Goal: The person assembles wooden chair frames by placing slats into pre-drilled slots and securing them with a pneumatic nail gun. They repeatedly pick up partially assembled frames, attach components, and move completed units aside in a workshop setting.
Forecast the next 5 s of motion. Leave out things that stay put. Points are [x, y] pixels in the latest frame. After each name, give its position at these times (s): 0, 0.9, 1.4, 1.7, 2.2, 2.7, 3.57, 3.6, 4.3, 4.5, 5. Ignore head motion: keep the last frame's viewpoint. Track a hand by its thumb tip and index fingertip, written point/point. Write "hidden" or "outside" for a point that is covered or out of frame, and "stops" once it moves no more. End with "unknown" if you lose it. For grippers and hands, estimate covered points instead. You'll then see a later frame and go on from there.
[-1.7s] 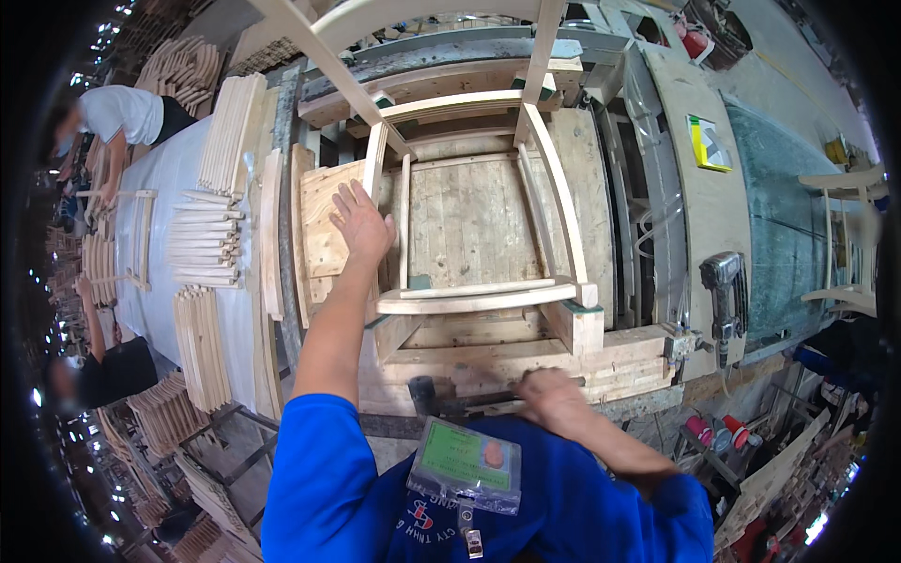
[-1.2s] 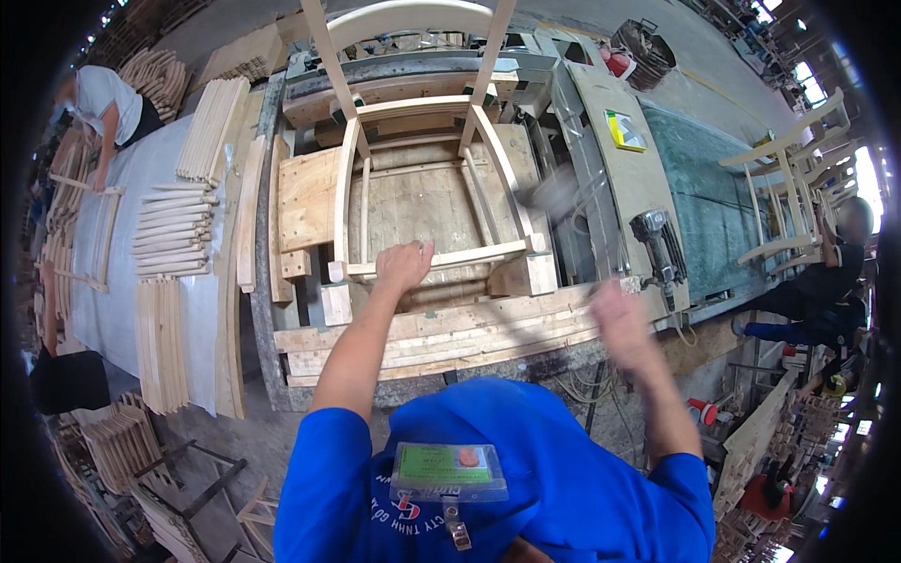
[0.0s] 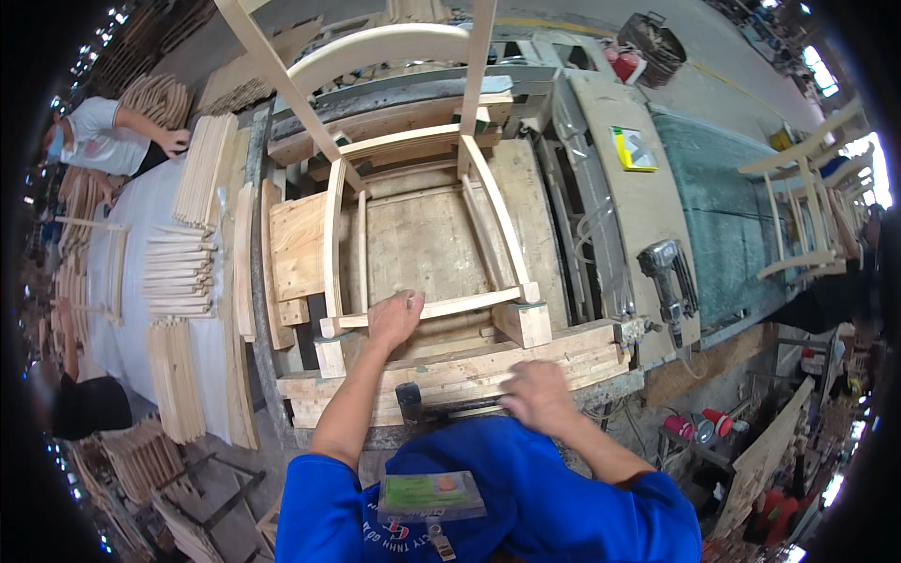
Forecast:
black rubber mallet: [443, 405] [413, 395] stops
pneumatic nail gun: [669, 281] [624, 250] [515, 260] [510, 256] [514, 258] [498, 243] [463, 167] [463, 165] [395, 158] [394, 160] [385, 156]
left hand: [422, 296]/[414, 297] [562, 308]/[556, 297] [540, 268]/[561, 270] [531, 264]/[555, 267] [530, 264]/[560, 271] [441, 253]/[477, 250] [414, 173]/[431, 172] [413, 171]/[430, 171] [373, 190]/[384, 177] [373, 190]/[384, 177] [359, 190]/[375, 178]
right hand: [506, 397]/[511, 386] [637, 236]/[640, 253] [488, 243]/[501, 258] [482, 243]/[496, 258] [485, 246]/[501, 263] [481, 247]/[497, 240] [446, 196]/[452, 186] [446, 195]/[452, 185] [398, 187]/[380, 183] [399, 187]/[390, 179] [387, 185]/[374, 175]

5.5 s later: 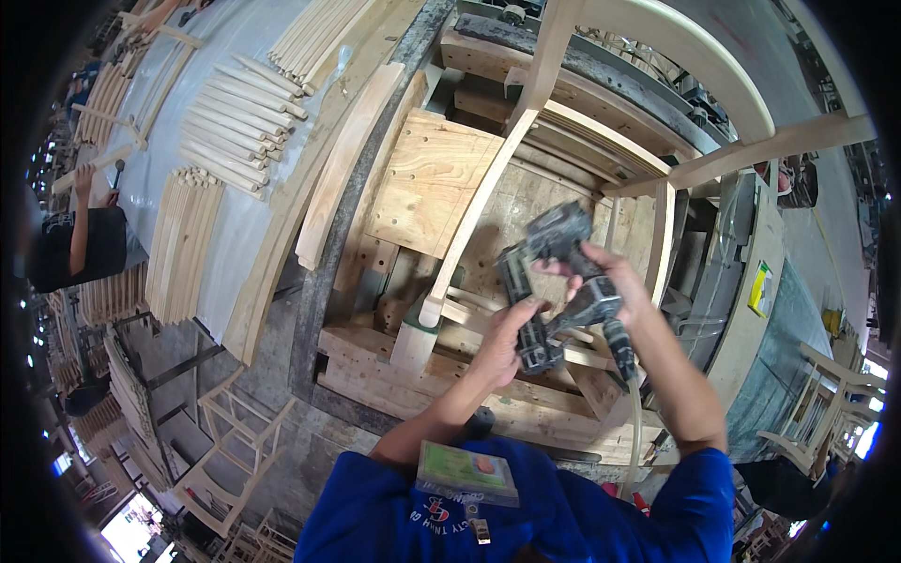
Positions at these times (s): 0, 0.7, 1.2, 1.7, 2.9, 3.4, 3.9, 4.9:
pneumatic nail gun: [556, 286] [510, 311] [537, 297] [528, 209] [571, 220] [576, 224] [537, 245] [509, 261]
left hand: [530, 300]/[546, 302] [489, 325]/[501, 328] [533, 306]/[537, 316] [506, 151]/[491, 127] [501, 155]/[487, 143] [505, 155]/[490, 143] [510, 153]/[495, 142] [512, 150]/[500, 134]
right hand: [582, 244]/[559, 248] [535, 273]/[508, 278] [558, 266]/[544, 274] [525, 191]/[517, 209] [584, 206]/[561, 209] [585, 219]/[567, 220] [539, 227]/[560, 230] [492, 252]/[489, 225]

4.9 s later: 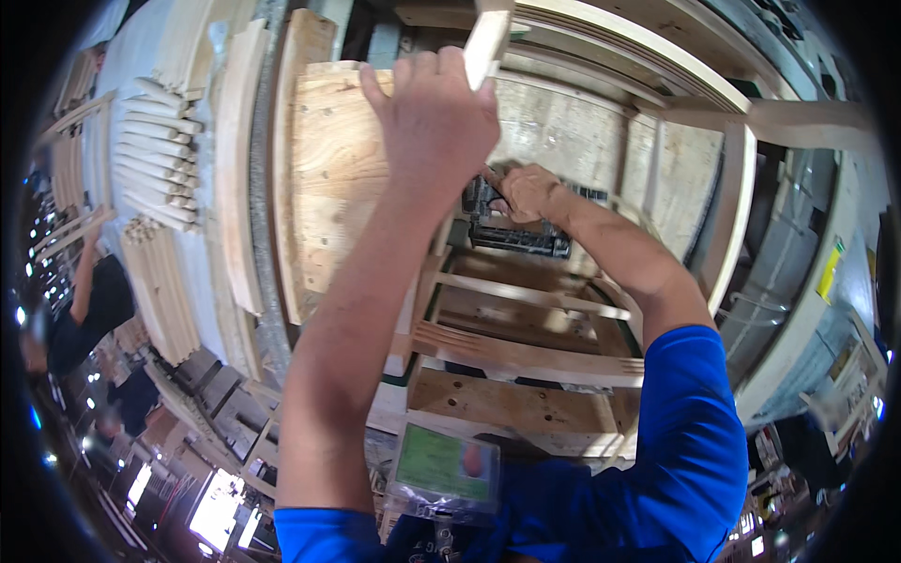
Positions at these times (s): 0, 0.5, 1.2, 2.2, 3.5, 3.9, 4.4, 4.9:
wooden chair frame: [598, 148] [598, 148] [598, 148] [598, 148] [664, 96] [813, 135] hidden hidden
pneumatic nail gun: [521, 214] [601, 239] [611, 225] [755, 400] [744, 403] stops
left hand: [483, 81]/[455, 59] [487, 87]/[465, 64] [490, 91]/[463, 60] [420, 174]/[389, 100] [492, 163]/[477, 104] [499, 201]/[451, 69] unknown
right hand: [497, 206]/[490, 167] [592, 244]/[595, 246] [605, 251]/[599, 232] [745, 416]/[753, 415] [720, 286]/[722, 274] [790, 389]/[794, 359] unknown

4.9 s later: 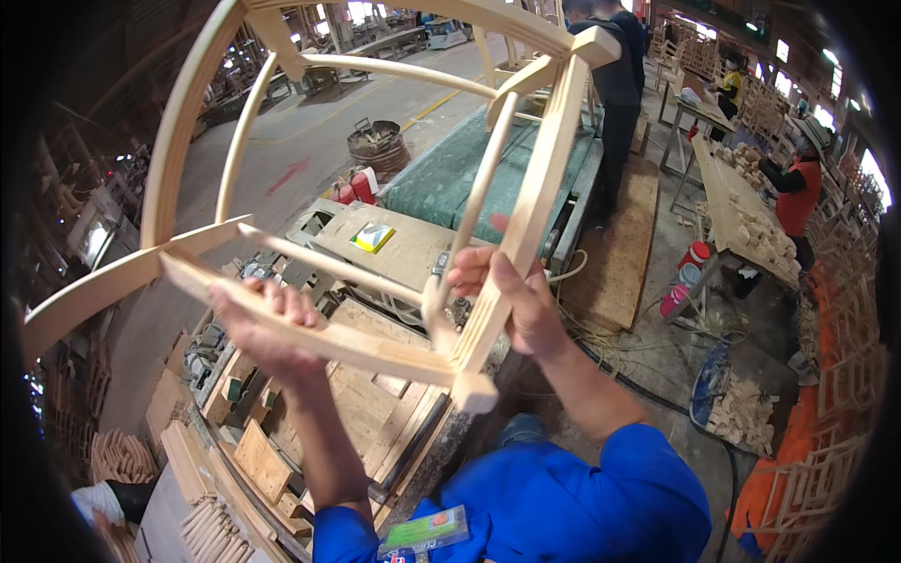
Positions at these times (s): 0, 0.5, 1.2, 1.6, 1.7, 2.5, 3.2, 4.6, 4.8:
wooden chair frame: [324, 197] [444, 116] [481, 107] [480, 128] [468, 148] hidden hidden hidden hidden
left hand: [213, 296]/[253, 288] [449, 149]/[451, 159] [480, 142]/[472, 147] [480, 277]/[478, 281] [486, 346]/[489, 353] [601, 552]/[605, 550] [638, 544]/[637, 535] unknown
right hand: [507, 249]/[496, 235] [559, 164]/[566, 160] [535, 136]/[542, 135] [513, 127]/[511, 130] [487, 190]/[486, 193] [361, 362]/[361, 360] outside outside outside

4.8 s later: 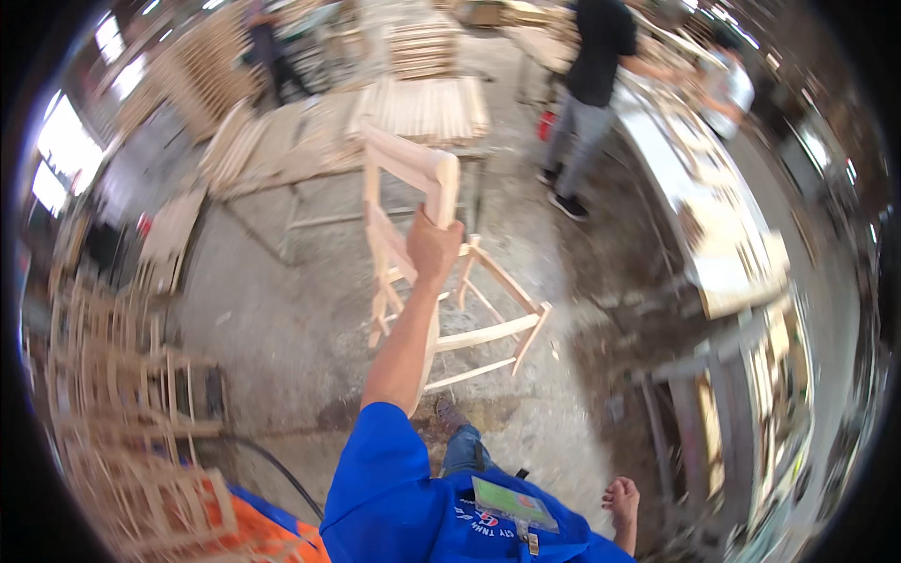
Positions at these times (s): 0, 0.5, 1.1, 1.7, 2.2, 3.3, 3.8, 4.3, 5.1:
wooden chair frame: [443, 274] [687, 404] [791, 511] [856, 419] [861, 402] [823, 399] [794, 396] [790, 387] [789, 390]
left hand: [456, 223]/[429, 204] [830, 427]/[836, 396] unknown
right hand: [617, 481]/[615, 479] [655, 492]/[643, 484] outside unknown

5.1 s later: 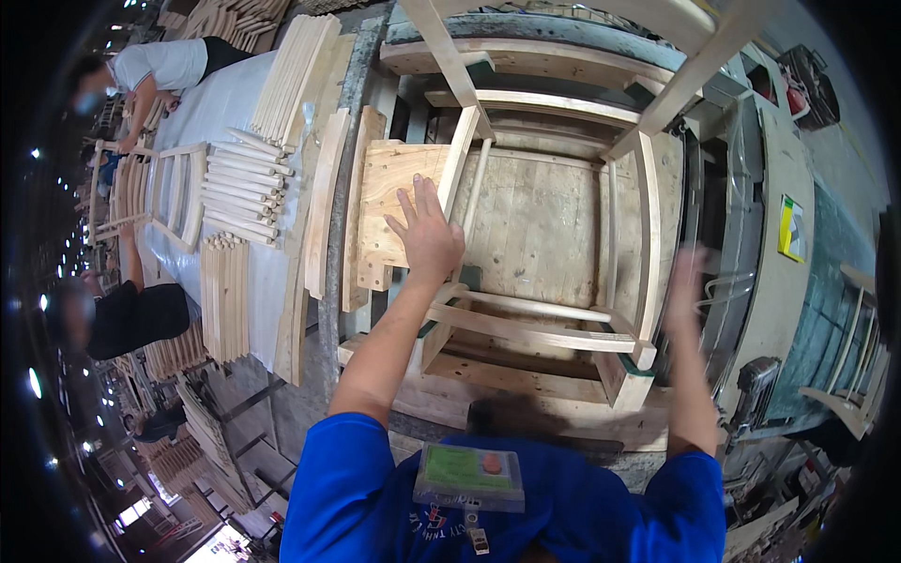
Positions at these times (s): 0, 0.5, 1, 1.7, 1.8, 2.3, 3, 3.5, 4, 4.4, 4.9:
black rubber mallet: [496, 424] [496, 424] [496, 424] [511, 427] [511, 427] [572, 388] [654, 454] [523, 444] [513, 456] [513, 456] hidden
pneumatic nail gun: [756, 390] [756, 390] [756, 390] [756, 390] [756, 390] [756, 390] [756, 390] [756, 390] [756, 390] [750, 379] [730, 340]
left hand: [451, 224]/[423, 181] [435, 227]/[404, 189] [433, 221]/[404, 185] [435, 224]/[408, 187] [435, 223]/[407, 187] [440, 217]/[409, 186] [543, 303]/[528, 301] [535, 303]/[522, 299] [530, 306]/[522, 303] [538, 311]/[533, 298] [681, 375]/[671, 347]
right hand: [677, 257]/[675, 246] [693, 318]/[706, 298] [723, 405]/[727, 415] [559, 443]/[556, 429] [558, 442]/[554, 428] [585, 432]/[584, 437] [713, 438]/[689, 444] [568, 453]/[582, 451] [724, 407]/[746, 393] [741, 378]/[762, 363] [754, 328]/[750, 352]

